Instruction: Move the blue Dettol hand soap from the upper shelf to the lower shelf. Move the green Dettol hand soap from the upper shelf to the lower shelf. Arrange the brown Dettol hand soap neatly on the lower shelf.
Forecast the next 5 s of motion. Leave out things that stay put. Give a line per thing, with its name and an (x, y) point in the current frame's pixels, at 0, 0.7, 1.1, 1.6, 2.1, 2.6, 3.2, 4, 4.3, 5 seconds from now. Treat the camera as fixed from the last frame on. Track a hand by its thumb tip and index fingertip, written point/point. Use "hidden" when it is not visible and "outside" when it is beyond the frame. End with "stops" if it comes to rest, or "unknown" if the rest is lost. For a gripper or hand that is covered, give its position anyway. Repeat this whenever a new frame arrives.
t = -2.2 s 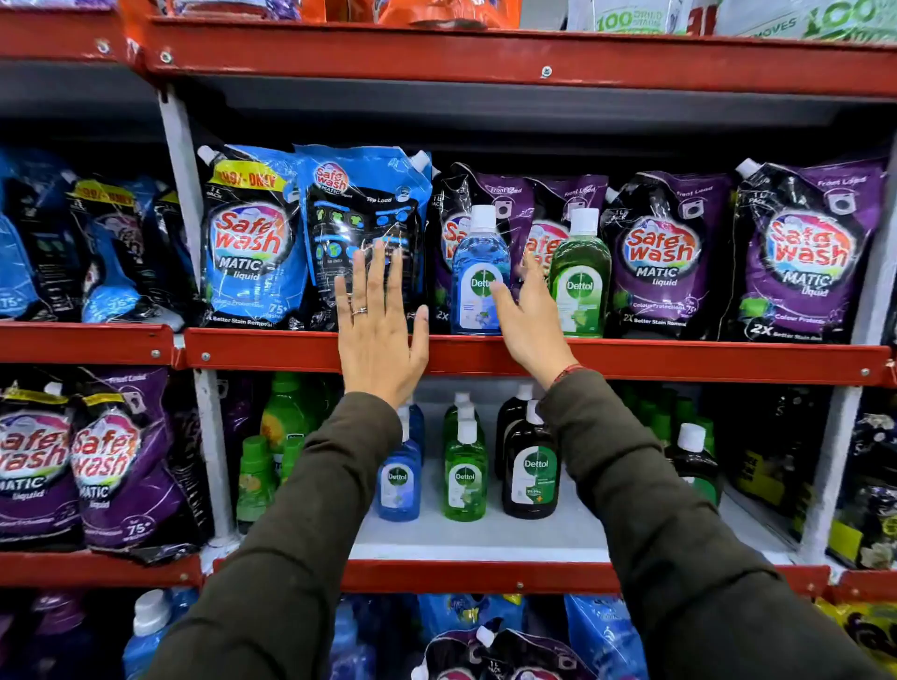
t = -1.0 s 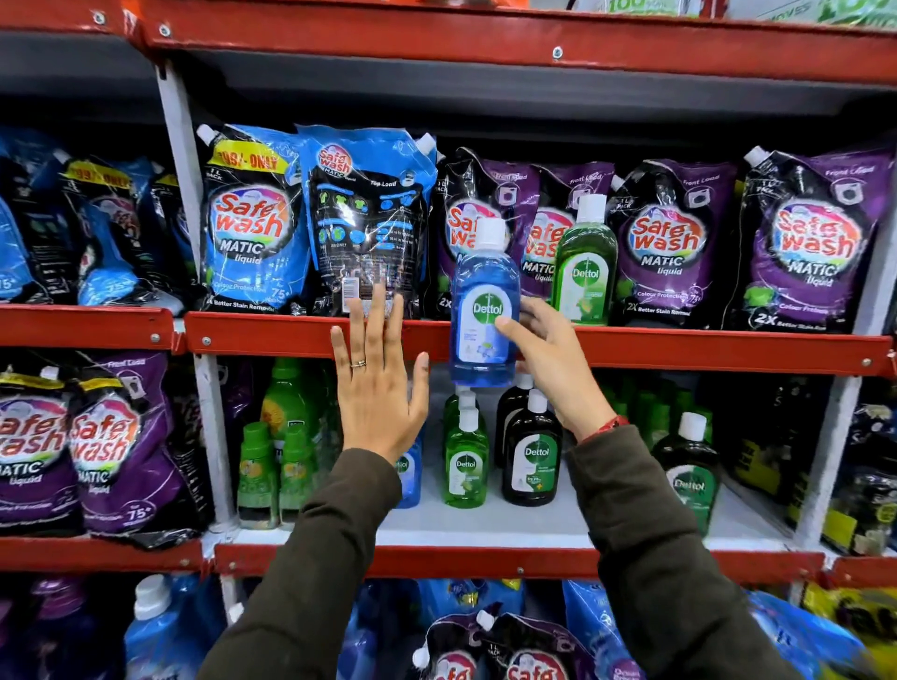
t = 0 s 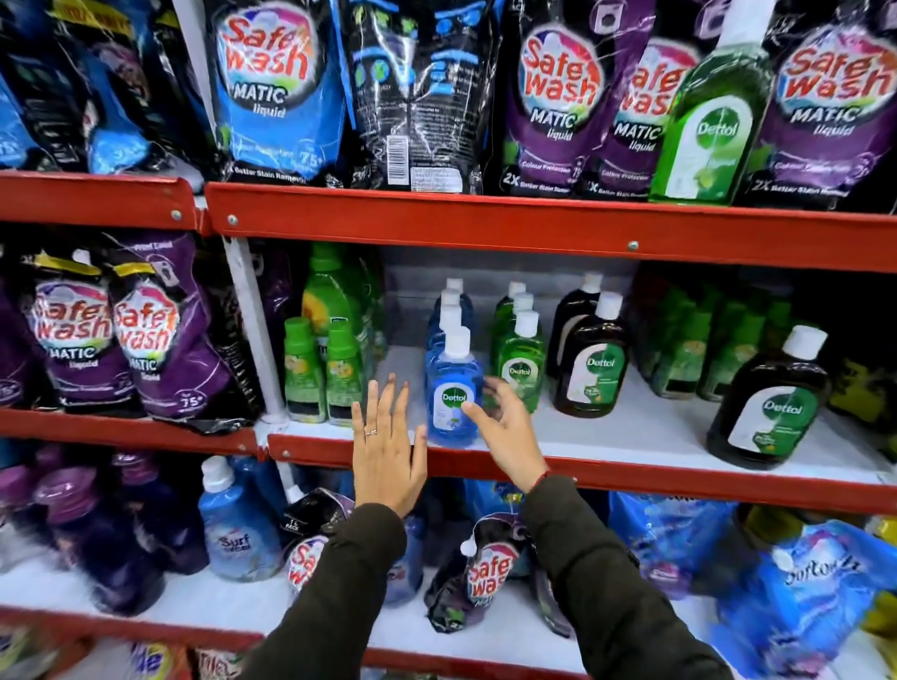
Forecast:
green Dettol bottle: (712, 123) (712, 123) (712, 123) (712, 123) (712, 122) (742, 83) (668, 225) (540, 395) (528, 394) (526, 393)
left hand: (418, 426)/(400, 387) (417, 427)/(400, 388) (432, 421)/(413, 376) (549, 301)/(535, 237) (605, 222)/(588, 147) (605, 225)/(589, 148) (554, 281)/(550, 208) (506, 450)/(487, 397) stops
right hand: (466, 405)/(473, 383) (460, 403)/(466, 380) (486, 396)/(491, 371) (643, 276)/(646, 249) (729, 127)/(754, 104) (761, 70)/(759, 68) (680, 223)/(682, 204) (544, 401)/(556, 377) (535, 404)/(545, 381) (600, 388)/(608, 374)

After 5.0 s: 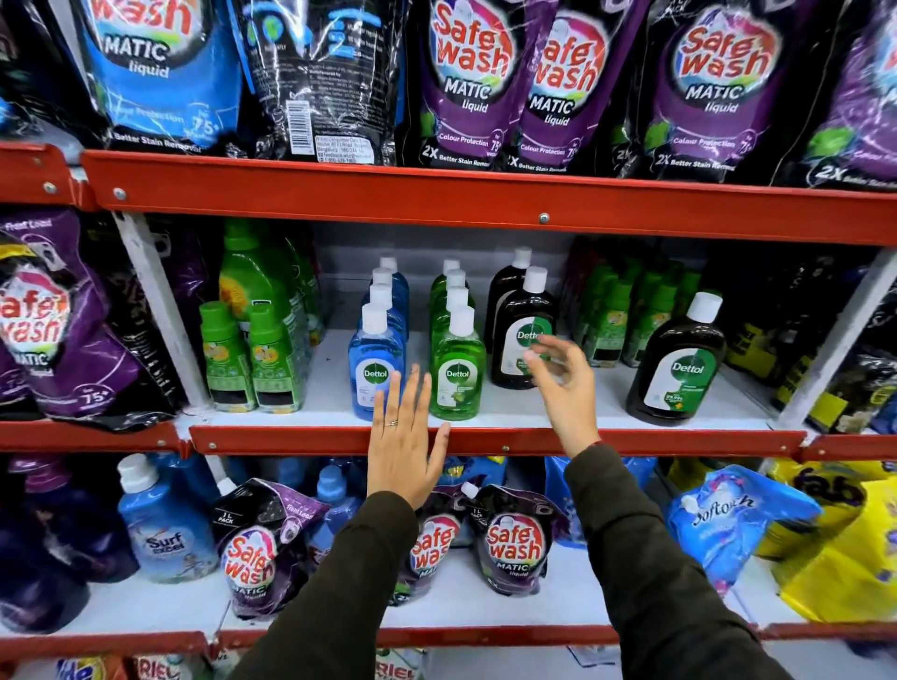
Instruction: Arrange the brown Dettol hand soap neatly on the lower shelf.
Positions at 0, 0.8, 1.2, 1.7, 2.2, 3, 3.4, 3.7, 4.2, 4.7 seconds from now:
brown Dettol bottle: (677, 366) (683, 365) (659, 365) (548, 357) (541, 362) stops
left hand: (441, 423)/(419, 375) (441, 424)/(421, 377) (441, 424)/(421, 377) (441, 424)/(422, 377) (449, 428)/(440, 379) (538, 383)/(501, 352) (460, 382)/(444, 353) (447, 366)/(434, 341) (436, 366)/(435, 339) (370, 376)/(367, 348)
right hand: (526, 359)/(534, 345) (673, 363)/(686, 360) (656, 370)/(663, 355) (553, 366)/(562, 348) (544, 369)/(558, 347) (572, 363)/(558, 354) (527, 376)/(514, 356) (484, 370)/(481, 351) (491, 371)/(478, 353) (460, 374)/(449, 366)

